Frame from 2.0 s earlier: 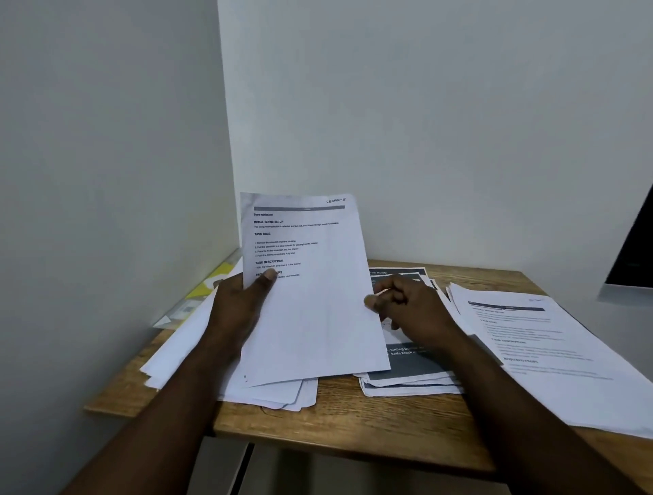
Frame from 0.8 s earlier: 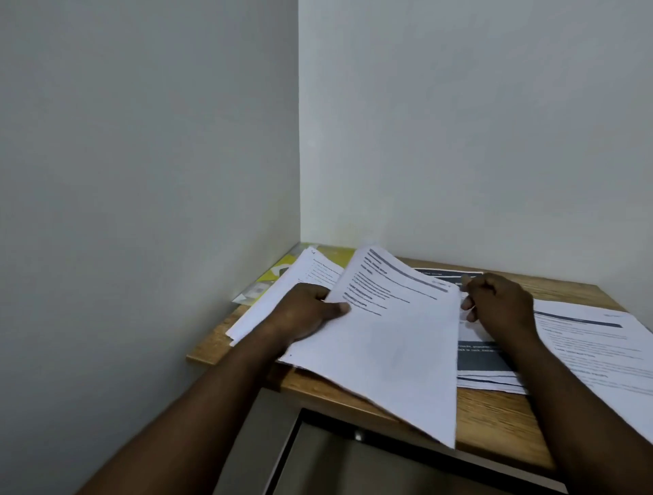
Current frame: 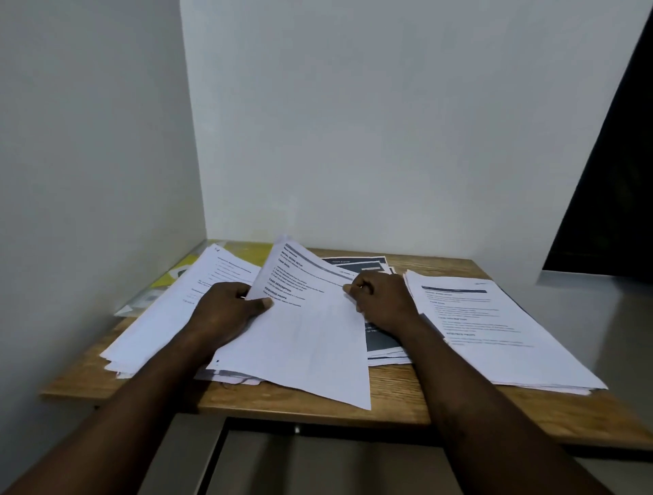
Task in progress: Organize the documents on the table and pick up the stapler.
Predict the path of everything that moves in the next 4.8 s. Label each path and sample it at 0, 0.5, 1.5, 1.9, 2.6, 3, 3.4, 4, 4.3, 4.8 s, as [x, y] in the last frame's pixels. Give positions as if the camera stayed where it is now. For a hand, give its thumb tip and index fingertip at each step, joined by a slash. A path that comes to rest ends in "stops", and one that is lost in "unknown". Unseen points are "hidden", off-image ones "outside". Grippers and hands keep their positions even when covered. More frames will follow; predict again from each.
single white printed sheet: [302, 322] [288, 319] [336, 287] [487, 324] [556, 323] [550, 322] [562, 321] [562, 318] [534, 338] [534, 338]
left hand: [269, 298]/[266, 302] [255, 296]/[253, 298] [284, 272]/[284, 285] [383, 303]/[384, 315] [444, 319]/[432, 303] [421, 327]/[420, 291] [463, 332]/[437, 308] [441, 326]/[429, 307] [440, 324]/[431, 307] [424, 304]/[422, 296]
right hand: [348, 286]/[358, 299] [352, 281]/[361, 293] [381, 280]/[378, 279] [487, 290]/[487, 300] [529, 309]/[537, 322] [523, 313]/[537, 321] [526, 311]/[539, 323] [538, 311]/[543, 325] [541, 311]/[545, 324] [457, 301]/[458, 303]

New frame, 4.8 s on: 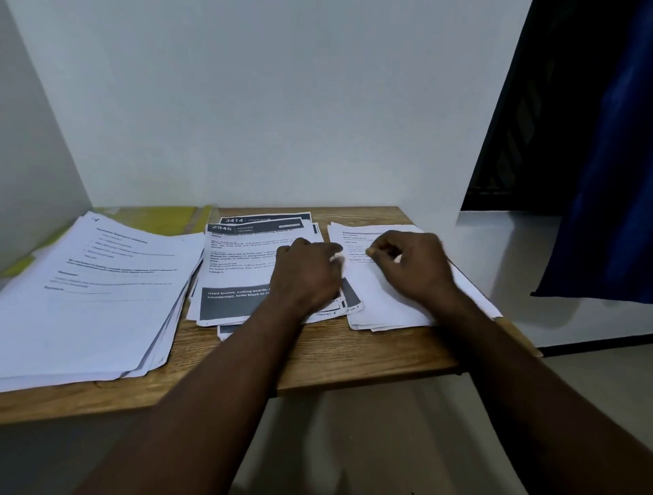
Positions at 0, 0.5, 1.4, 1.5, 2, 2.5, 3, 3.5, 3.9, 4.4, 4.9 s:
stack of dark-banded documents: [257, 268] [257, 268] [259, 282] [259, 280] [254, 233] [244, 146] [260, 183] [267, 190] [264, 191] [255, 189] [278, 186]
left hand: [339, 257]/[339, 248] [248, 261]/[219, 250] [219, 278]/[205, 253] [218, 280]/[204, 258] [223, 260]/[186, 232] [206, 179]/[203, 163] [235, 194]/[229, 201] [241, 209]/[238, 219] [247, 226]/[241, 241] [255, 238]/[245, 247] [243, 244]/[248, 253]
right hand: [371, 250]/[371, 252] [308, 275]/[331, 261] [297, 278]/[332, 250] [301, 277]/[338, 255] [303, 256]/[308, 236] [308, 206]/[318, 178] [298, 215]/[309, 205] [297, 219]/[302, 216] [284, 227]/[293, 224] [277, 233]/[289, 234] [296, 240]/[302, 247]

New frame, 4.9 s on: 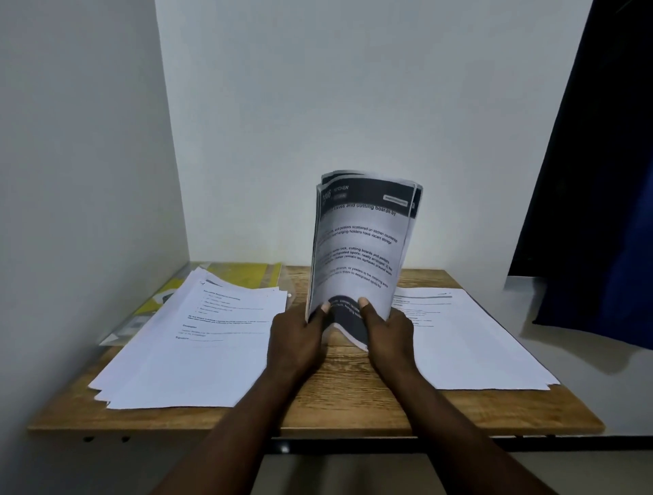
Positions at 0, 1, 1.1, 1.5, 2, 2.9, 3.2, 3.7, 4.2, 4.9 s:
stack of dark-banded documents: [359, 257] [350, 254] [356, 256] [365, 256] [365, 256] [355, 250] [355, 266] [342, 323] [340, 328] [338, 328]
left hand: [325, 299]/[325, 307] [323, 311]/[317, 320] [324, 312]/[318, 321] [325, 315]/[314, 323] [326, 311]/[324, 318] [323, 313]/[320, 323] [322, 315]/[323, 323] [300, 315]/[298, 309] [296, 330]/[289, 327] [291, 324]/[281, 332]
right hand: [365, 299]/[366, 304] [362, 302]/[365, 304] [362, 302]/[367, 302] [354, 311]/[370, 299] [353, 317]/[366, 302] [359, 307]/[368, 303] [378, 303]/[373, 307] [383, 334]/[379, 324] [369, 334]/[377, 332] [387, 336]/[384, 333]

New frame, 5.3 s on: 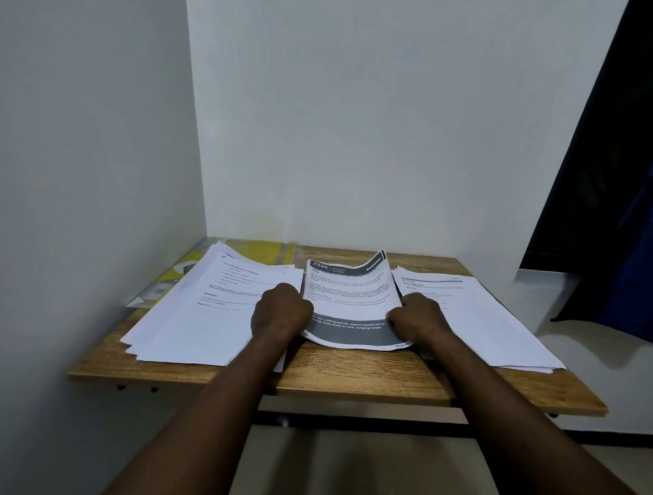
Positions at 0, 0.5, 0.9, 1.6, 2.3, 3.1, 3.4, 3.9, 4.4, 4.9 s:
stack of dark-banded documents: [352, 305] [353, 304] [355, 303] [356, 236] [360, 234] [348, 256] [348, 255] [354, 255] stops
left hand: [303, 304]/[298, 309] [304, 305]/[299, 309] [314, 294]/[308, 296] [309, 284]/[311, 282] [307, 284]/[303, 292] [309, 281]/[311, 294] [304, 296]/[314, 291] [301, 287]/[312, 272] [309, 293]/[303, 263] [302, 288]/[294, 259]
right hand: [395, 315]/[395, 314] [394, 314]/[395, 315] [389, 308]/[391, 311] [378, 286]/[382, 282] [371, 292]/[378, 285] [377, 290]/[384, 281] [378, 290]/[383, 281] [382, 290]/[385, 283] [378, 291]/[383, 282] [374, 294]/[383, 279]

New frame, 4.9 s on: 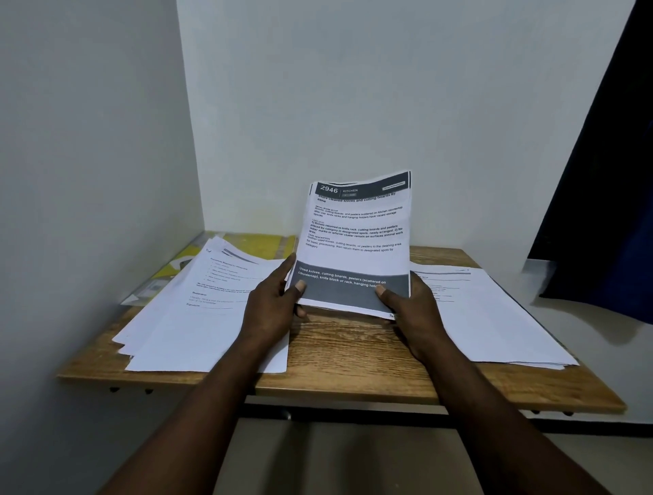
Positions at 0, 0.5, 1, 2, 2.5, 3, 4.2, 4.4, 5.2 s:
stack of dark-banded documents: [355, 246] [355, 245] [356, 239] [352, 215] [360, 229] [366, 230] [262, 266] [241, 272] [271, 287]
loose pile of white forms: [206, 307] [206, 307] [206, 307] [206, 307] [206, 307] [206, 307] [206, 307] [213, 350] [251, 357]
left hand: [301, 281]/[292, 252] [302, 280]/[293, 249] [305, 277]/[304, 262] [321, 255]/[319, 246] [322, 250]/[322, 259] [325, 273]/[324, 281] [227, 284]/[232, 282] [204, 281]/[197, 280] [227, 291]/[221, 294]
right hand: [377, 286]/[386, 271] [388, 278]/[388, 269] [390, 277]/[392, 267] [384, 264]/[391, 247] [375, 262]/[377, 264] [378, 275]/[380, 276] [296, 281]/[290, 282] [282, 278]/[278, 284] [301, 295]/[312, 297]

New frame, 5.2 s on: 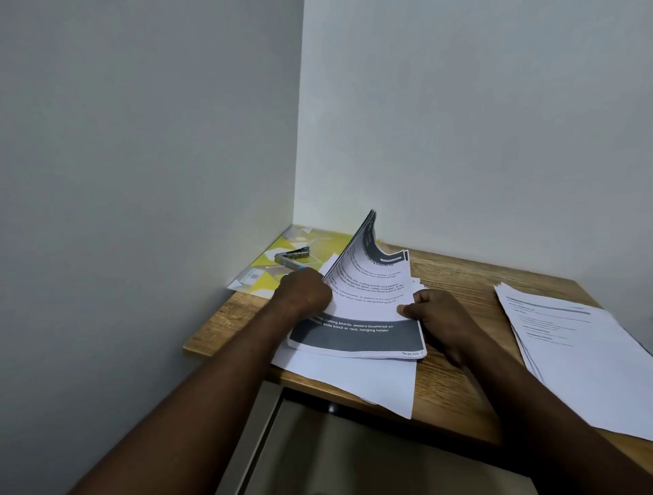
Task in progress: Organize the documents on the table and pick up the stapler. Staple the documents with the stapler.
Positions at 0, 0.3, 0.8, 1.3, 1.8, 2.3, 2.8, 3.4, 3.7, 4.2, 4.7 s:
stack of dark-banded documents: [365, 298] [375, 292] [363, 294] [366, 300] [366, 309] [350, 308] [359, 277] [393, 299] [397, 292] [424, 280] [448, 288]
blue and metal stapler: [293, 258] [293, 258] [293, 258] [293, 258] [293, 258] [293, 258] [293, 258] [300, 260] [308, 257] [337, 233] [395, 240]
left hand: [321, 294]/[317, 297] [331, 286]/[330, 281] [330, 286]/[328, 283] [322, 286]/[321, 287] [325, 292]/[321, 265] [313, 285]/[303, 270] [313, 275]/[307, 269] [308, 272]/[301, 264] [305, 258]/[302, 258] [353, 241]/[354, 240] [413, 251]/[409, 254]
right hand: [396, 312]/[407, 316] [408, 305]/[417, 309] [400, 305]/[408, 309] [405, 314]/[425, 313] [364, 265]/[375, 262] [342, 242]/[347, 240] [388, 280]/[391, 267] [420, 285]/[422, 274] [430, 280]/[430, 268] [460, 278]/[459, 261] [481, 282]/[483, 269]

